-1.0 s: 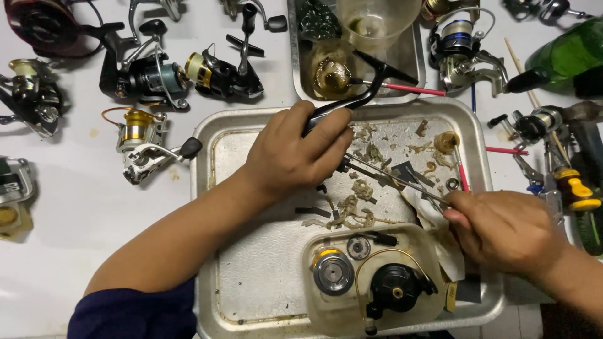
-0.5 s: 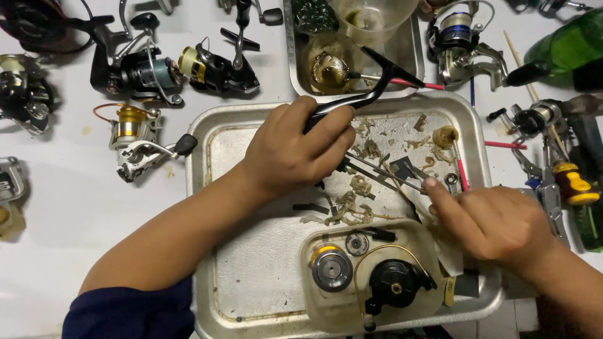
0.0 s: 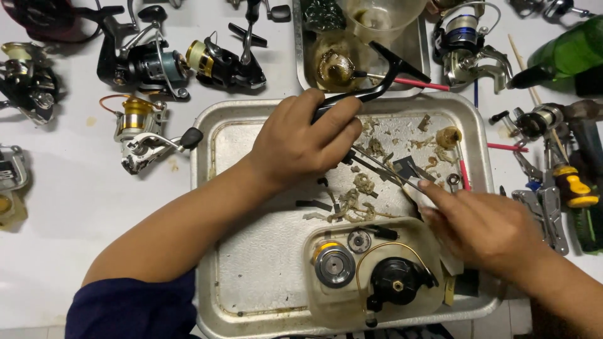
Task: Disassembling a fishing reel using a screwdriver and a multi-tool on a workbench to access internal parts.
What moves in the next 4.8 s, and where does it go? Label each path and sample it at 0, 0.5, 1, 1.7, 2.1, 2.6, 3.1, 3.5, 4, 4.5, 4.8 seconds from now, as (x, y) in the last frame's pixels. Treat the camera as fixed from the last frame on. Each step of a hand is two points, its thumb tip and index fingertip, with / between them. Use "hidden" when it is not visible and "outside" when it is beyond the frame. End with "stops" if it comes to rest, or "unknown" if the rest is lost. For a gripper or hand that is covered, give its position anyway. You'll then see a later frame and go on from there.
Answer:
black fishing reel body: (332, 118) (337, 133) (334, 126) (335, 127) (337, 136) (333, 128) (334, 133) (334, 138) (336, 133) stops
left hand: (346, 115)/(349, 122) (364, 134)/(355, 140) (351, 124)/(349, 131) (350, 127)/(353, 135) (364, 139)/(350, 145) (357, 133)/(351, 139) (362, 142)/(351, 145) (369, 143)/(351, 146) (369, 139)/(347, 148) (365, 142)/(342, 150) (365, 138)/(347, 144)
right hand: (431, 217)/(425, 188) (435, 218)/(419, 193) (435, 206)/(417, 191) (427, 198)/(413, 176) (430, 212)/(408, 191) (434, 193)/(409, 181) (429, 210)/(403, 189) (417, 216)/(410, 190) (421, 216)/(405, 189) (419, 213)/(404, 187) (418, 204)/(395, 184)

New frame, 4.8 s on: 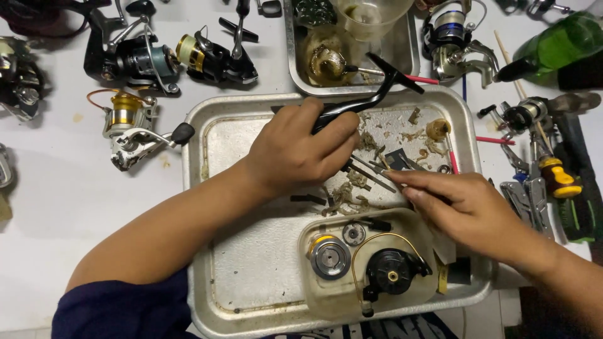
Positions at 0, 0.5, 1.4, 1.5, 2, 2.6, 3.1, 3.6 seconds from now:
black fishing reel body: (328, 126) (306, 92) (298, 84) (297, 84) (290, 81) (296, 90) (295, 93) (297, 96)
thin metal screwdriver: (401, 183) (462, 149) (459, 148) (461, 137) (385, 139) (357, 146) (356, 155) (353, 167)
left hand: (356, 131)/(339, 138) (317, 99)/(319, 78) (275, 59)/(319, 63) (275, 57)/(320, 58) (297, 76)/(315, 42) (303, 78)/(318, 64) (309, 99)/(320, 72) (316, 107)/(315, 102)
right hand: (410, 198)/(387, 178) (494, 182)/(467, 154) (479, 185)/(484, 164) (483, 178)/(486, 156) (419, 170)/(412, 153) (394, 173)/(380, 154) (388, 178)/(372, 158) (377, 192)/(356, 166)

